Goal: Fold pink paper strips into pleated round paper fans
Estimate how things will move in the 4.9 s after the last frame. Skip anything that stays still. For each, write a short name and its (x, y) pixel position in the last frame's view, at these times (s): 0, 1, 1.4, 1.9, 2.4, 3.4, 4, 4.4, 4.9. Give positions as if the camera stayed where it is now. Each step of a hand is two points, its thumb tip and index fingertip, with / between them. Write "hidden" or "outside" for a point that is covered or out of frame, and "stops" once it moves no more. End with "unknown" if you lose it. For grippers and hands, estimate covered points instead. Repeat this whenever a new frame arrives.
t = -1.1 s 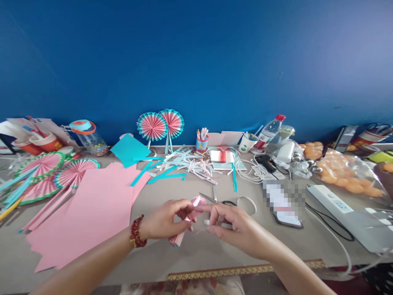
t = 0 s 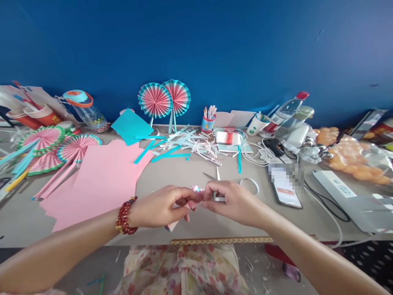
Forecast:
pink pleated paper fan with teal edge: (187, 205) (188, 206) (188, 206) (189, 205) (189, 204) (189, 198) (189, 199) (191, 198) (192, 196)
thin roll of double-sided tape: (219, 199) hidden hidden hidden hidden (217, 211) (219, 213) (219, 214) hidden
left hand: (193, 210)/(202, 204) (199, 206)/(204, 204) (197, 205)/(203, 202) (198, 205)/(201, 202) (200, 201)/(201, 200) (198, 195)/(200, 192) (194, 201)/(200, 194) (194, 206)/(203, 202) (184, 210)/(191, 214)
right hand: (205, 202)/(207, 204) (202, 201)/(207, 201) (199, 199)/(207, 200) (199, 199)/(206, 199) (199, 197)/(205, 197) (206, 195)/(201, 194) (205, 198)/(202, 193) (208, 202)/(202, 194) (205, 207)/(194, 189)

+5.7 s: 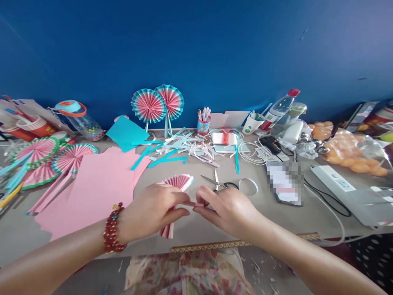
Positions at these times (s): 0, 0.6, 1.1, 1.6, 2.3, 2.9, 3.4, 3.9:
pink pleated paper fan with teal edge: (178, 201) (178, 210) (183, 215) (184, 215) (170, 197) (175, 196) (171, 197) (155, 182)
thin roll of double-sided tape: hidden hidden hidden hidden (248, 178) (239, 164) (231, 170) (235, 169)
left hand: (189, 210)/(189, 209) (192, 201)/(195, 201) (201, 197)/(199, 203) (196, 199)/(199, 205) (181, 178)/(180, 182) (186, 183)/(188, 187) (186, 186)/(188, 191) (159, 162)/(163, 165)
right hand: (195, 207)/(201, 203) (202, 202)/(198, 194) (206, 201)/(209, 200) (208, 200)/(209, 201) (255, 168)/(244, 165) (236, 165)/(232, 160) (231, 162)/(230, 167) (231, 166)/(232, 165)

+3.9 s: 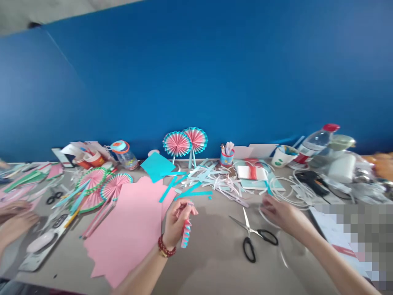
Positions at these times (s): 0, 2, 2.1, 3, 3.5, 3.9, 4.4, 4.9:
pink pleated paper fan with teal edge: (186, 225) (200, 218) (203, 216) (206, 215) (206, 217) (206, 217) (209, 220) (205, 218)
right hand: (264, 208)/(266, 208) (209, 227)/(209, 227) (211, 224)/(212, 224) (220, 230)/(215, 219) (223, 224)/(219, 220) (217, 229)/(214, 221) (216, 222)/(215, 217) (220, 221)/(220, 206)

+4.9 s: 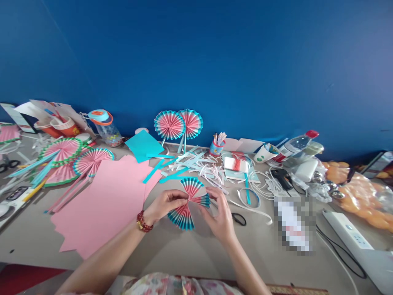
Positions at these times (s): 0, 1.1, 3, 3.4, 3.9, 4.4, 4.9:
left hand: (187, 201)/(189, 199) (184, 198)/(184, 186) unknown
right hand: (203, 205)/(205, 191) (218, 202)/(212, 192) (217, 202)/(210, 199) (214, 194)/(209, 196) (211, 198)/(207, 200) (213, 206)/(209, 203) (213, 205)/(214, 209)

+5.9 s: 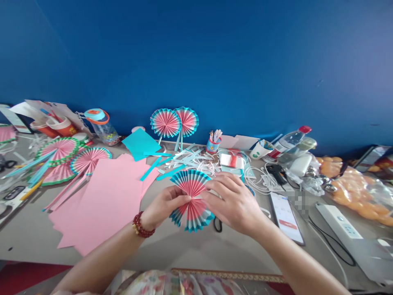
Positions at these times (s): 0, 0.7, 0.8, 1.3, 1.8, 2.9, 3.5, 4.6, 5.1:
pink pleated paper fan with teal edge: (192, 199) (192, 200) (192, 200) (187, 196) (190, 198) (190, 198) (185, 192) (189, 194) (189, 194)
left hand: (191, 196)/(190, 196) (191, 196)/(190, 200) (192, 198)/(191, 199) (186, 194)/(184, 196) (190, 196)/(193, 202) (184, 199)/(189, 196) (181, 189)/(183, 190) (181, 197)/(185, 193) (182, 197)/(185, 193)
right hand: (207, 196)/(203, 197) (202, 194)/(203, 202) (202, 194)/(203, 202) (213, 204)/(212, 195) (205, 194)/(209, 182) (203, 204)/(204, 202) (203, 204)/(208, 182) (208, 195)/(210, 177) (208, 192)/(207, 181)

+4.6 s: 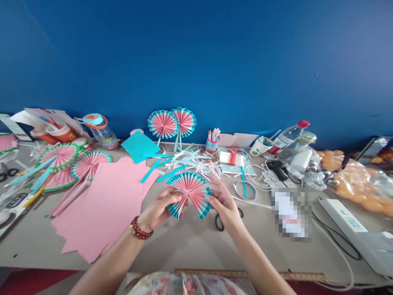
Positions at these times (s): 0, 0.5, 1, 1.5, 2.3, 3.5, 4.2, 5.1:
pink pleated paper fan with teal edge: (189, 194) (188, 194) (188, 194) (190, 197) (193, 201) (190, 206) (189, 208) (188, 204)
left hand: (181, 197)/(185, 193) (182, 197)/(185, 193) (180, 194)/(184, 194) (185, 202)/(191, 194) (176, 200)/(188, 200) (184, 205)/(183, 209) (185, 206)/(189, 203) (184, 198)/(184, 202)
right hand: (207, 194)/(209, 177) (207, 192)/(206, 181) (208, 193)/(206, 182) (208, 193)/(213, 173) (204, 188)/(204, 181) (200, 204)/(202, 187) (199, 202)/(199, 196) (198, 206)/(201, 181)

